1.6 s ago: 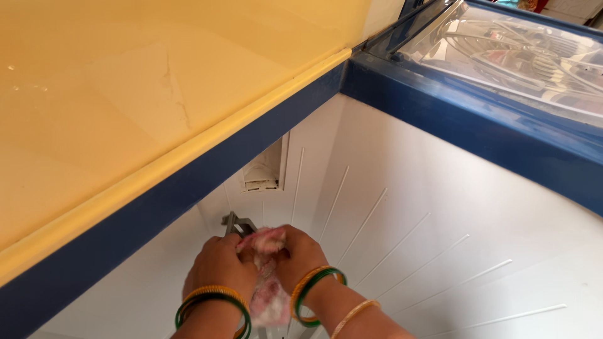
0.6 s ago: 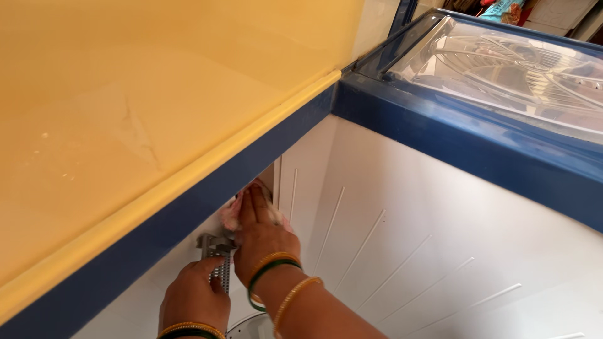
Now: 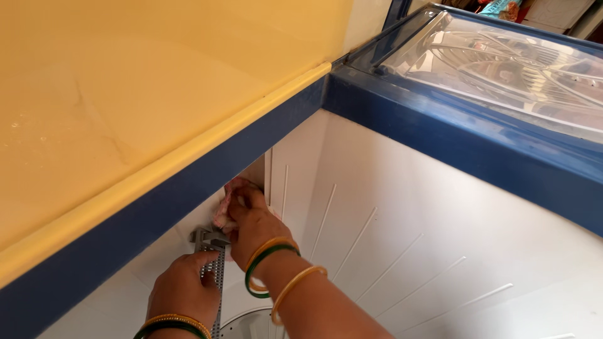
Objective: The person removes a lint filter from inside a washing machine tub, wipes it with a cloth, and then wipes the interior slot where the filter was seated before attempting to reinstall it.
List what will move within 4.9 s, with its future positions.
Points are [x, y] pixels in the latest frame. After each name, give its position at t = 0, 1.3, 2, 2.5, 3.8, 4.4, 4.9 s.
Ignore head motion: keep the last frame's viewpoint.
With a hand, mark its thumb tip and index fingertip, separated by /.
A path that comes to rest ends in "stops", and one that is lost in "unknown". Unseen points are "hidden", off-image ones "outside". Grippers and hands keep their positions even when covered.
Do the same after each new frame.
gray plastic lint filter: [214, 270] [202, 287] [205, 277] [197, 270] [199, 276] [196, 275] [205, 278]
pink and white cloth: [229, 207] [204, 223] [227, 194] [224, 255] hidden [222, 225] [224, 224]
left hand: [208, 278]/[213, 258] [197, 303]/[206, 282] [199, 291]/[210, 272] [191, 287]/[201, 269] [192, 289]/[201, 268] [192, 295]/[199, 270] [200, 300]/[209, 277]
right hand: [234, 238]/[227, 208] [214, 192]/[218, 184] [244, 235]/[240, 192] [247, 273]/[232, 236] [240, 220]/[235, 197] [242, 206]/[245, 186] [219, 199]/[221, 202]

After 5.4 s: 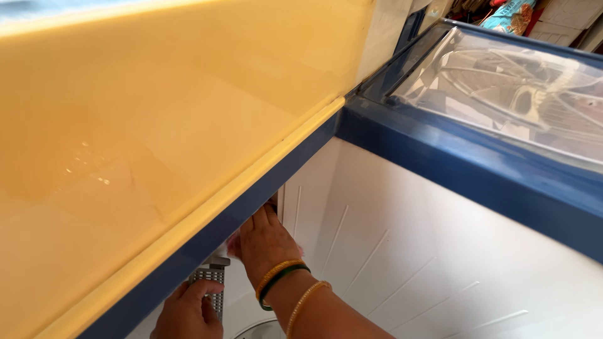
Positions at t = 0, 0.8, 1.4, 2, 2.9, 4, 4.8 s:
gray plastic lint filter: [211, 290] [208, 312] outside outside hidden hidden hidden
pink and white cloth: [234, 245] [257, 289] outside hidden hidden hidden hidden
left hand: [207, 306]/[215, 289] [199, 298]/[199, 280] outside outside unknown
right hand: [238, 252]/[251, 214] [264, 307]/[253, 279] outside unknown

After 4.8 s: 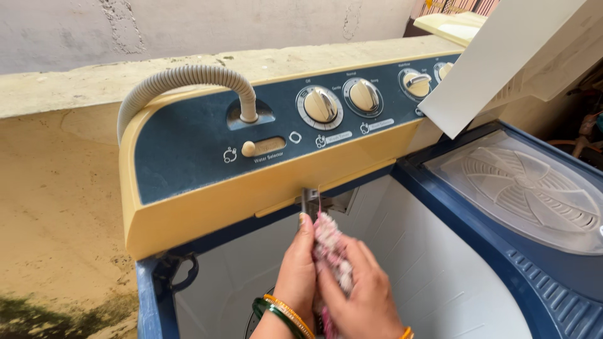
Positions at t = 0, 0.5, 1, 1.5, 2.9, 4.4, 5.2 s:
gray plastic lint filter: [316, 250] [324, 249] [338, 241] [327, 235] [340, 46] [319, 105] [262, 102]
pink and white cloth: [330, 259] [337, 259] [361, 233] [350, 233] [364, 73] [389, 127] [282, 116]
left hand: [303, 215]/[332, 225] [310, 217]/[340, 226] [319, 204]/[350, 204] [310, 200]/[340, 204] outside/[373, 27] [293, 50]/[295, 66] [229, 48]/[276, 58]
right hand: [323, 264]/[334, 238] [325, 266]/[337, 239] [346, 239]/[365, 214] [343, 241]/[353, 215] [344, 92]/[365, 43] [362, 61]/[369, 49] [282, 152]/[261, 112]

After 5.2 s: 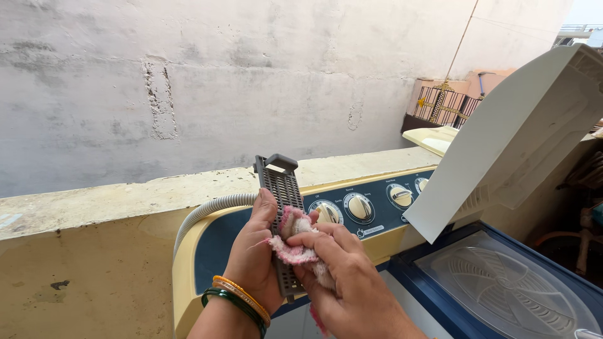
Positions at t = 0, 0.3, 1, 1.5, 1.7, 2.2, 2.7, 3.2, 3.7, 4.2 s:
gray plastic lint filter: [285, 226] [332, 250] [303, 235] [318, 246] [309, 223] [311, 232] [309, 262] [314, 265] [328, 268] outside
pink and white cloth: [301, 247] [344, 212] [318, 252] [339, 232] [318, 244] [313, 243] [319, 255] [323, 298] [398, 330] outside
left hand: [265, 192]/[296, 195] [315, 205]/[343, 199] [290, 200]/[321, 213] [301, 204]/[335, 209] [292, 198]/[333, 213] [290, 200]/[334, 209] [287, 228]/[318, 232] [288, 226]/[329, 239] [308, 235]/[328, 234] [344, 329]/[346, 322]
right hand: [301, 273]/[287, 244] [341, 205]/[347, 183] [317, 275]/[316, 239] [334, 246]/[341, 220] [314, 269]/[314, 238] [311, 262]/[309, 230] [321, 281]/[314, 247] [331, 317]/[316, 293] [379, 315]/[378, 305] [398, 329]/[387, 316]

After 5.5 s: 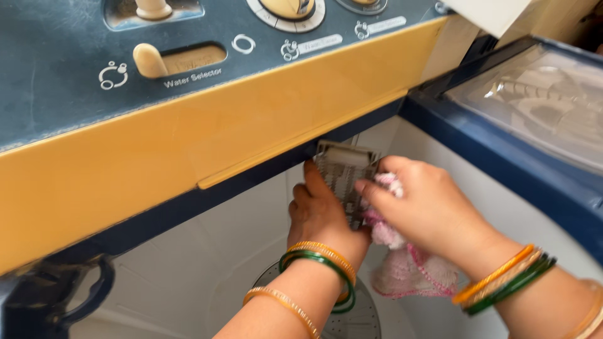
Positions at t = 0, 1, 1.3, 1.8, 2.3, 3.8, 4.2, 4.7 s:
gray plastic lint filter: [345, 184] [361, 175] [369, 170] [370, 156] [363, 156] [360, 180] [332, 189] [363, 161]
pink and white cloth: [400, 245] [419, 234] [424, 237] [424, 231] [420, 231] [420, 230] [419, 230] [416, 214]
left hand: [372, 233]/[303, 160] [379, 193]/[343, 164] [384, 188]/[345, 151] [389, 162]/[341, 145] [379, 159]/[349, 137] [353, 182]/[345, 164] [305, 193]/[301, 194] [340, 174]/[342, 187]
right hand: [354, 184]/[376, 189] [395, 197]/[397, 162] [402, 194]/[401, 176] [410, 193]/[400, 176] [407, 194]/[399, 181] stops

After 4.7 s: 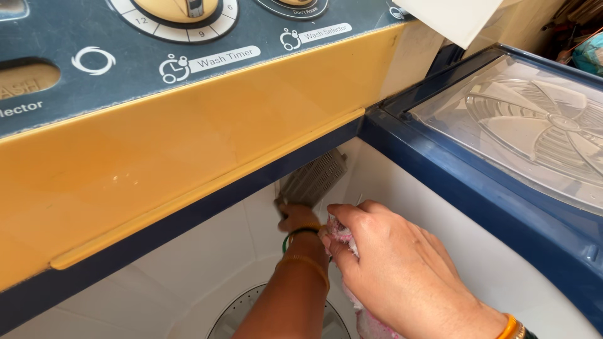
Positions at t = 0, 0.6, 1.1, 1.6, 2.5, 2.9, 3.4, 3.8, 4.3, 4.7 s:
gray plastic lint filter: [313, 181] [319, 177] [336, 174] [325, 177] [317, 172] [309, 171] [305, 176] [317, 230] [334, 307] [334, 307]
pink and white cloth: [349, 264] [341, 228] [337, 228] [335, 225] [334, 228] [333, 231] [334, 233] [334, 235] [336, 227] [345, 264]
left hand: [286, 198]/[292, 210] [316, 204]/[298, 169] [342, 196]/[311, 160] [328, 212]/[285, 177] [310, 180]/[286, 179] [322, 193]/[276, 169] [322, 199]/[268, 175] [318, 202]/[299, 189] [305, 206]/[302, 193] [303, 278]/[304, 266]
right hand: [336, 238]/[331, 220] [339, 233]/[338, 215] [340, 236]/[339, 220] [341, 234]/[344, 223] [338, 240]/[338, 224] [338, 242]/[337, 231] [336, 245]/[335, 232] [337, 245]/[337, 235] [341, 236]/[340, 219] [363, 269]/[337, 255]

